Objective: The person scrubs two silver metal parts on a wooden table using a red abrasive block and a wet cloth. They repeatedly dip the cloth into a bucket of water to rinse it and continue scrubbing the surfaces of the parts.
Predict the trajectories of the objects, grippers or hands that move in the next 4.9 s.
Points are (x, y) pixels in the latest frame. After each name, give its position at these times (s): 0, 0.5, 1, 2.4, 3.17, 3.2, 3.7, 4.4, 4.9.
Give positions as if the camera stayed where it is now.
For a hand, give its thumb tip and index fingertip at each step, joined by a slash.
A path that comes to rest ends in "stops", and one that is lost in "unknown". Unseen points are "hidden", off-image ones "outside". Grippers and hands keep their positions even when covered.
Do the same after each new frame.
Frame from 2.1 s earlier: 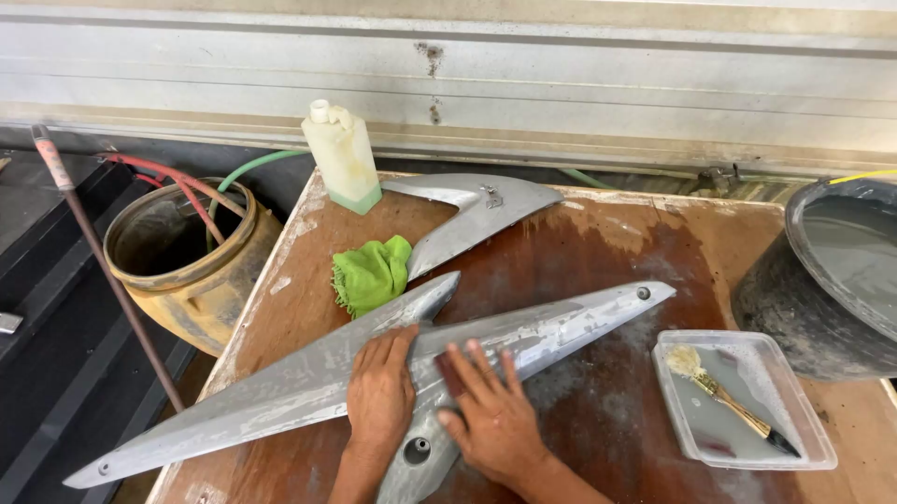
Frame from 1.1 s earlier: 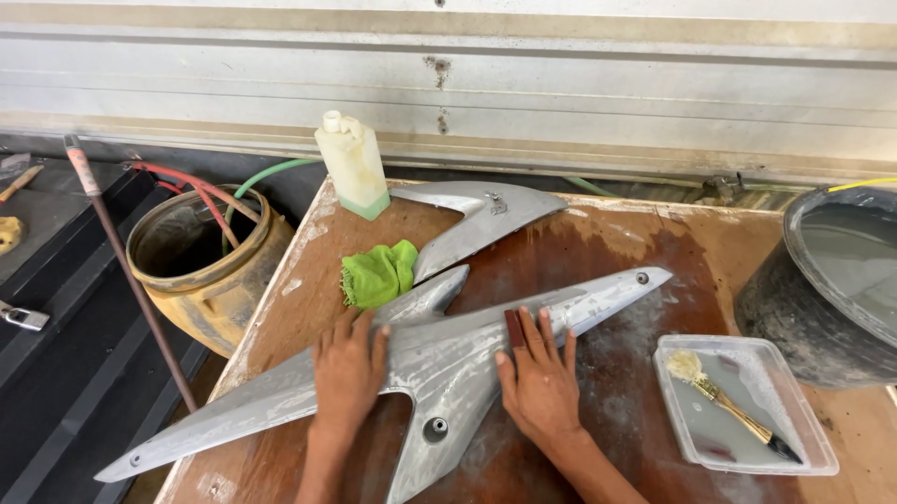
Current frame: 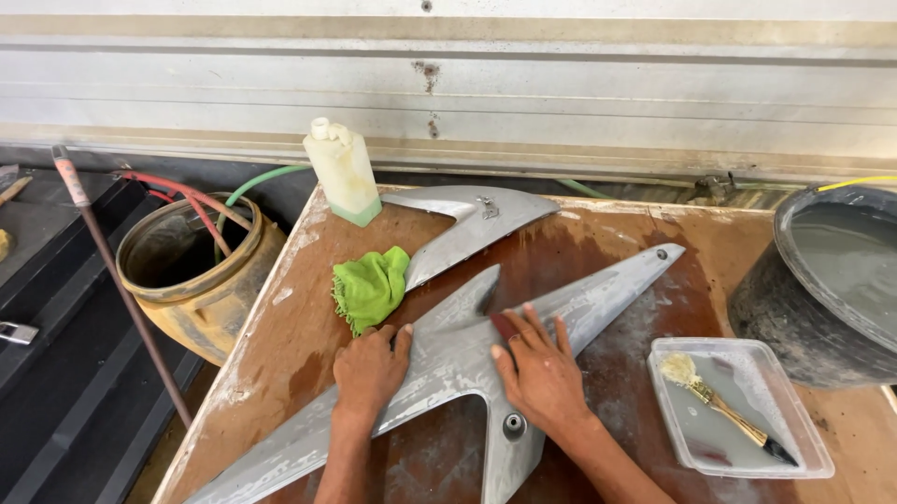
long silver forked panel: (451, 357) (462, 359) (484, 357) (470, 357) (483, 355) (483, 354) (460, 353) (466, 358) (465, 358)
red abrasive block: (505, 328) (496, 328) (504, 333) (713, 385) (527, 342) (521, 347) (477, 371) (511, 343) (495, 326)
left hand: (405, 330)/(392, 346) (448, 349)/(445, 331) (484, 357)/(477, 339) (666, 414)/(679, 388) (463, 345)/(472, 330) (464, 344)/(472, 331) (438, 339)/(450, 324) (429, 338)/(435, 314) (428, 336)/(435, 314)
right hand: (496, 349)/(509, 354) (489, 347)/(496, 345) (506, 355)/(496, 339) (717, 397)/(745, 423) (517, 375)/(522, 366) (516, 376)/(521, 362) (478, 404)/(471, 361) (502, 368)/(514, 382) (485, 347)/(494, 336)

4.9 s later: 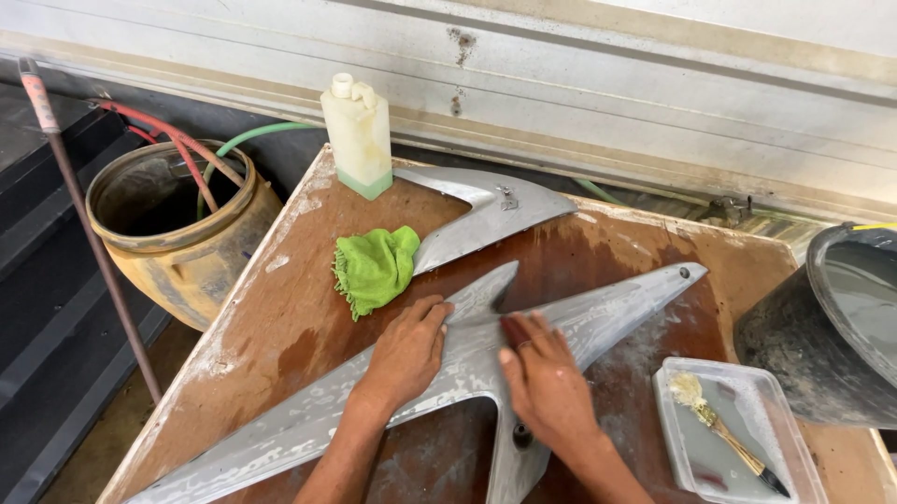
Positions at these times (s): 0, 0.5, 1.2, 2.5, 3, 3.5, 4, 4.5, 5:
long silver forked panel: (471, 358) (457, 358) (452, 363) (482, 359) stops
red abrasive block: (514, 332) (476, 337) (451, 330) (516, 347) (491, 384) (508, 377) (511, 400) (510, 421) (512, 421)
left hand: (439, 332)/(447, 310) (431, 333)/(443, 307) (430, 336)/(442, 305) (466, 350)/(479, 329) (462, 351)/(487, 335) stops
right hand: (503, 353)/(510, 341) (467, 359)/(472, 334) (449, 346)/(451, 325) (514, 370)/(510, 338) (487, 419)/(483, 374) (503, 410)/(505, 410) (509, 439)/(494, 387) (516, 442)/(497, 415) (519, 444)/(498, 416)

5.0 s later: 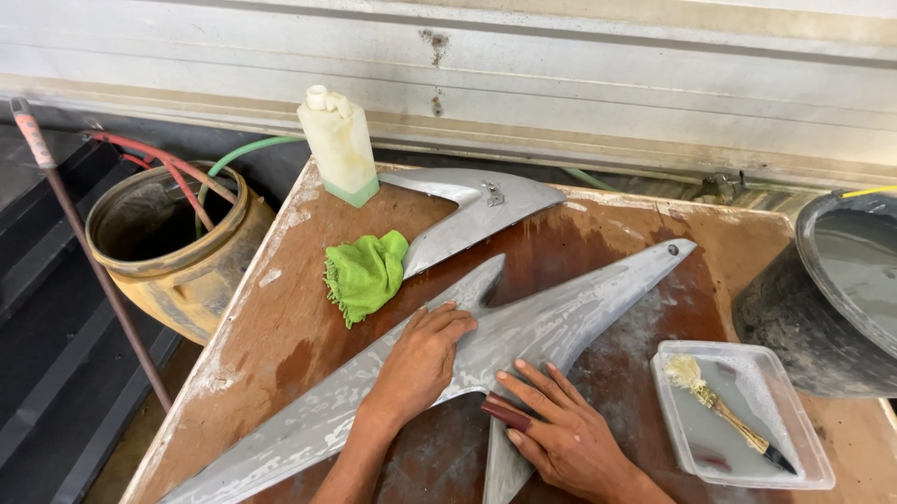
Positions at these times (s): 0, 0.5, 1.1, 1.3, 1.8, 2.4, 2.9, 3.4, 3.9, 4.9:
long silver forked panel: (472, 353) (472, 354) (470, 354) (469, 354) (470, 354) (472, 352) (487, 354) stops
red abrasive block: (506, 413) (491, 404) (487, 403) (462, 412) (487, 402) (507, 436) (529, 389) (564, 355) (557, 378) (554, 380)
left hand: (447, 349)/(471, 327) (445, 349)/(470, 326) (447, 347)/(470, 326) (445, 349)/(470, 326) (447, 346)/(468, 327) (446, 348)/(470, 324) (471, 349)/(473, 327) stops
right hand: (514, 435)/(491, 409) (497, 424)/(477, 393) (493, 425)/(475, 399) (468, 433)/(451, 407) (493, 423)/(477, 396) (509, 464)/(491, 424) (531, 417)/(517, 376) (556, 385)/(558, 344) (547, 413)/(550, 358) (548, 420)/(542, 363)

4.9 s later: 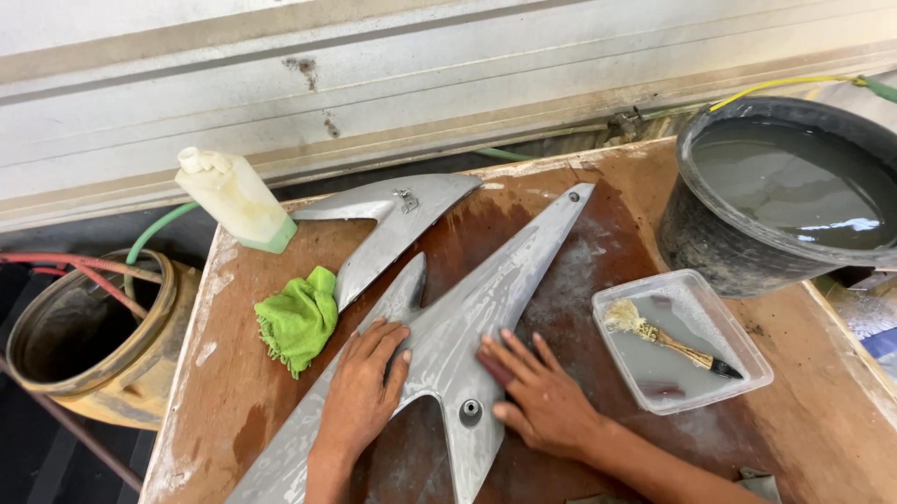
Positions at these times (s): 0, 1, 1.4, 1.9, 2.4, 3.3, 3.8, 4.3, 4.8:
long silver forked panel: (426, 357) (421, 362) (421, 363) (424, 364) (425, 362) (425, 364) (414, 368) (409, 378) (409, 378)
red abrasive block: (495, 365) (488, 355) (474, 369) (486, 324) (488, 298) (484, 335) (492, 338) (652, 347) (655, 320)
left hand: (407, 357)/(406, 334) (475, 411)/(419, 330) (471, 422)/(416, 330) (468, 414)/(418, 331) (468, 410)/(416, 331) (436, 363)/(422, 330) (457, 388)/(449, 346) (607, 399)/(602, 363) (636, 376)/(615, 349)
right hand: (496, 407)/(483, 351) (486, 392)/(476, 342) (473, 406)/(461, 355) (485, 353)/(477, 307) (487, 326)/(487, 299) (484, 353)/(482, 339) (496, 357)/(495, 352) (649, 362)/(665, 366) (661, 338)/(660, 330)

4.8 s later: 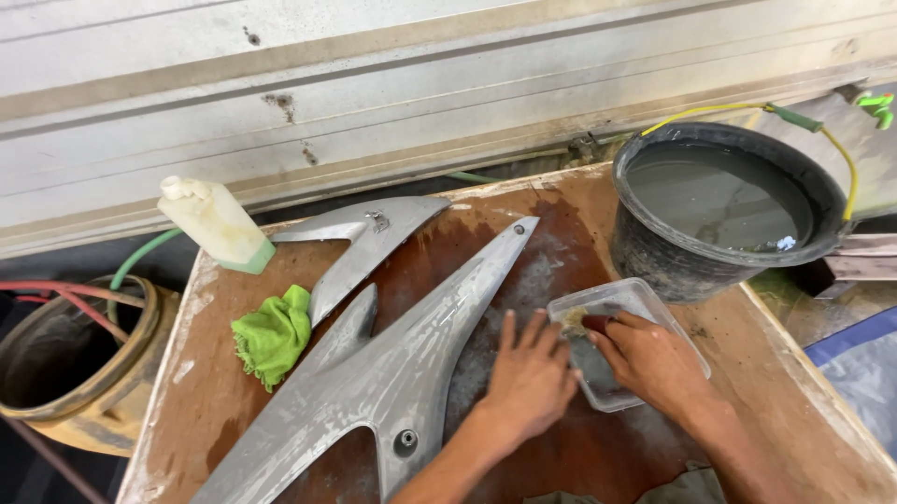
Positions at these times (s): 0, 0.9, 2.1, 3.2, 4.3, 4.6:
long silver forked panel: (371, 385) (390, 367) (392, 370) (369, 387) stops
red abrasive block: (594, 323) (432, 340) (431, 332) (590, 315) (605, 360) (605, 360)
dark gray cloth: (676, 491) (676, 491) (676, 491) (676, 491) (676, 491) outside
left hand: (578, 375)/(563, 353) (399, 355)/(385, 323) (401, 357)/(384, 325) (491, 376)/(495, 360) (584, 398)/(588, 380) (577, 421)/(579, 405)
right hand: (599, 340)/(600, 333) (426, 372)/(421, 331) (429, 360)/(443, 363) (587, 324)/(590, 313) (621, 495)/(615, 503) outside/(608, 495)

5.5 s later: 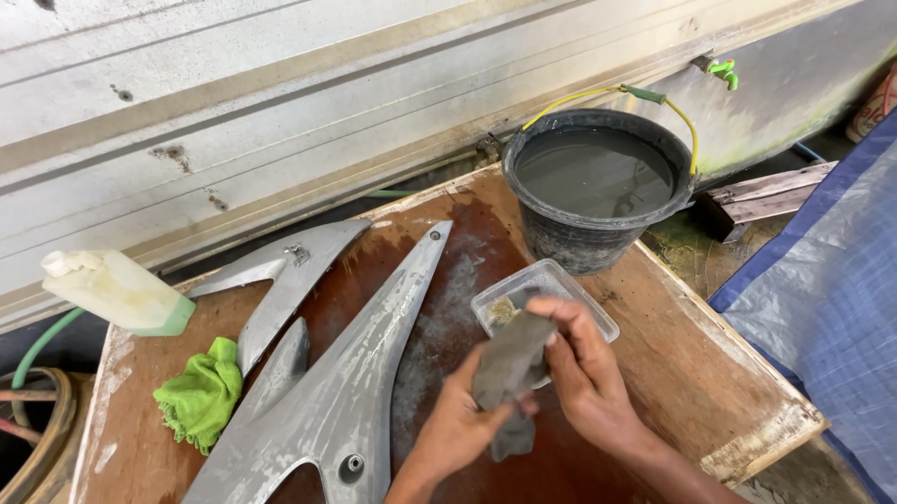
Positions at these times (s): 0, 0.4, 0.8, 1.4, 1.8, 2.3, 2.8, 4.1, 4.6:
dark gray cloth: (510, 371) (455, 347) (493, 303) (575, 180) (592, 187) (581, 104) (580, 128) (581, 141) (582, 159)
left hand: (519, 405)/(520, 343) (452, 360)/(449, 308) (494, 323)/(476, 278) (537, 212)/(541, 190) (565, 197)/(563, 183) (595, 173)/(567, 131) (555, 137)/(554, 122) (592, 184)/(574, 176) (586, 191)/(574, 184)
right hand: (541, 339)/(524, 306) (470, 428)/(485, 297) (507, 342)/(498, 263) (585, 202)/(581, 170) (597, 208)/(592, 199) (605, 94)/(587, 85) (603, 158)/(604, 147) (607, 191)/(568, 119) (594, 172)/(580, 151)

